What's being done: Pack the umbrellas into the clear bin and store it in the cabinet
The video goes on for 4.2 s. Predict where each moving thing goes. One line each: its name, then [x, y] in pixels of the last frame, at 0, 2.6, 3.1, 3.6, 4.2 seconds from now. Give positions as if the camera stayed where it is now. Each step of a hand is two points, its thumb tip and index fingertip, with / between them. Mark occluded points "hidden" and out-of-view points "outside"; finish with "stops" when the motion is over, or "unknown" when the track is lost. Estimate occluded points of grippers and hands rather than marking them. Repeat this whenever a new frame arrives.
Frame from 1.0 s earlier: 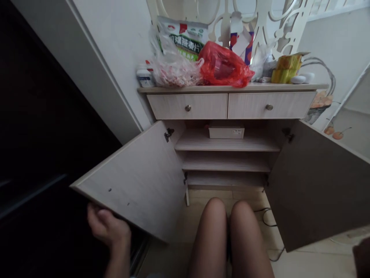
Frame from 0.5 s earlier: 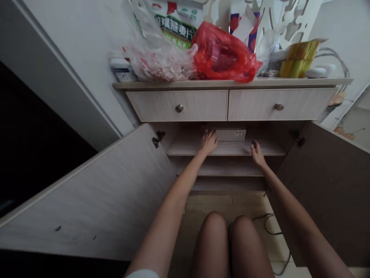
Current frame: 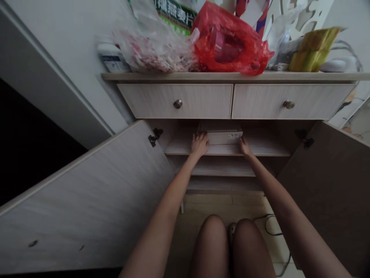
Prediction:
white plastic drawer case: [221, 134] [185, 138] stops
left hand: [208, 141]/[208, 133] [189, 145]/[186, 138] stops

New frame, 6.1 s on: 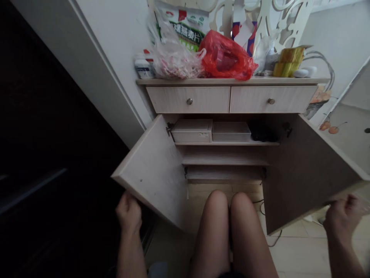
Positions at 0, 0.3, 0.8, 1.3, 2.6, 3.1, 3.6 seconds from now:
left cabinet door: [153, 171] [181, 159] [197, 150] [196, 147] stops
right cabinet door: [306, 171] [280, 164] [261, 150] [259, 147] stops
left hand: [134, 190]/[136, 189] [181, 177]/[181, 177] [219, 148]/[219, 150] [224, 138]/[222, 141] [218, 126]/[214, 139] [207, 127]/[213, 141] [220, 130]/[219, 138]
right hand: [338, 193]/[334, 184] [287, 177]/[287, 177] [240, 145]/[242, 148] [233, 135]/[235, 138] [236, 125]/[242, 132] unknown

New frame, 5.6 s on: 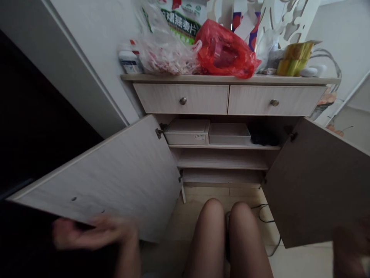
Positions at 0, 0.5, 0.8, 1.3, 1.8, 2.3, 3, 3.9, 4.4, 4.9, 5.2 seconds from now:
clear plastic bin: [230, 135] [229, 134] [229, 134] [229, 135] [228, 137] [230, 136] [236, 151] [235, 173] [234, 172] [233, 169] [231, 170]
blue plaid folded umbrella: [259, 137] [256, 133] [247, 130] [229, 122] [222, 127] [226, 159] stops
black and purple plaid folded umbrella: [266, 137] [266, 137] [266, 137] [266, 137] [266, 137] [266, 137] [266, 137] [262, 133] [239, 160] [229, 169] [227, 169]

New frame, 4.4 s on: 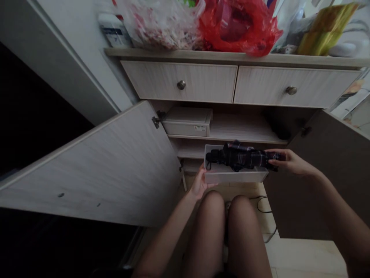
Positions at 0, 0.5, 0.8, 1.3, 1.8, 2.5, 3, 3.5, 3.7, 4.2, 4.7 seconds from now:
clear plastic bin: [236, 168] [235, 165] [233, 165] [232, 167] [231, 165] [234, 167] [236, 172] [235, 177] stops
black and purple plaid folded umbrella: [244, 158] [232, 166] [229, 166] [223, 167] stops
navy folded umbrella: [277, 127] [277, 127] [277, 127] [275, 125] [265, 137] [239, 172] [238, 178] [237, 182] [235, 182] [230, 183] [232, 186]
left hand: [207, 169]/[208, 163] [208, 171]/[208, 163] [209, 173]/[208, 163] [206, 172]/[208, 167] [205, 171]/[207, 166] [206, 174]/[207, 166] [207, 179]/[207, 170] [206, 182]/[206, 172] [206, 184]/[207, 175] [206, 186]/[206, 175] [206, 187]/[207, 175]
right hand: [267, 162]/[262, 154] [254, 172]/[249, 167] [249, 168]/[248, 166] [273, 135]/[277, 131] unknown

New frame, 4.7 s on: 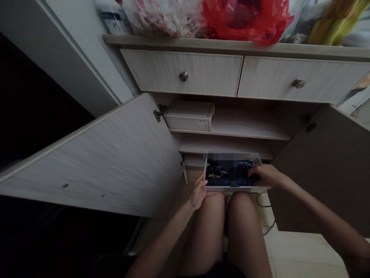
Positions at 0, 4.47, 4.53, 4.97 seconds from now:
white plastic drawer case: [189, 117] [229, 159] [227, 158] [235, 134]
left hand: [208, 181]/[209, 169] [192, 162]/[197, 163] [193, 163]/[199, 164] [216, 146]/[212, 142]

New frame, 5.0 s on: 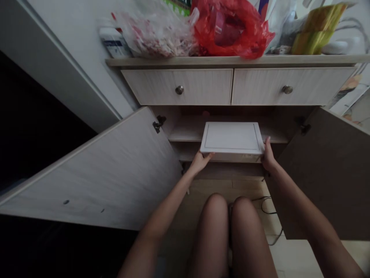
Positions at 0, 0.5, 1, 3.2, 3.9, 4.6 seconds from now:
left cabinet door: [111, 176] [111, 176] [111, 176] [161, 173] [193, 149] [192, 145]
right cabinet door: [325, 174] [325, 174] [325, 174] [310, 173] [268, 148] [268, 143]
white plastic drawer case: [232, 141] [229, 130] [229, 126] [230, 124] hidden hidden
left hand: [215, 153]/[211, 149] [211, 139]/[202, 134] [214, 133]/[205, 130] [146, 202]/[143, 197] [220, 148]/[219, 148] [224, 137]/[224, 137]
right hand: [269, 137]/[249, 139] [256, 133]/[255, 131] [246, 132]/[249, 133] [338, 212]/[332, 209] [243, 143]/[243, 147] [236, 132]/[237, 135]

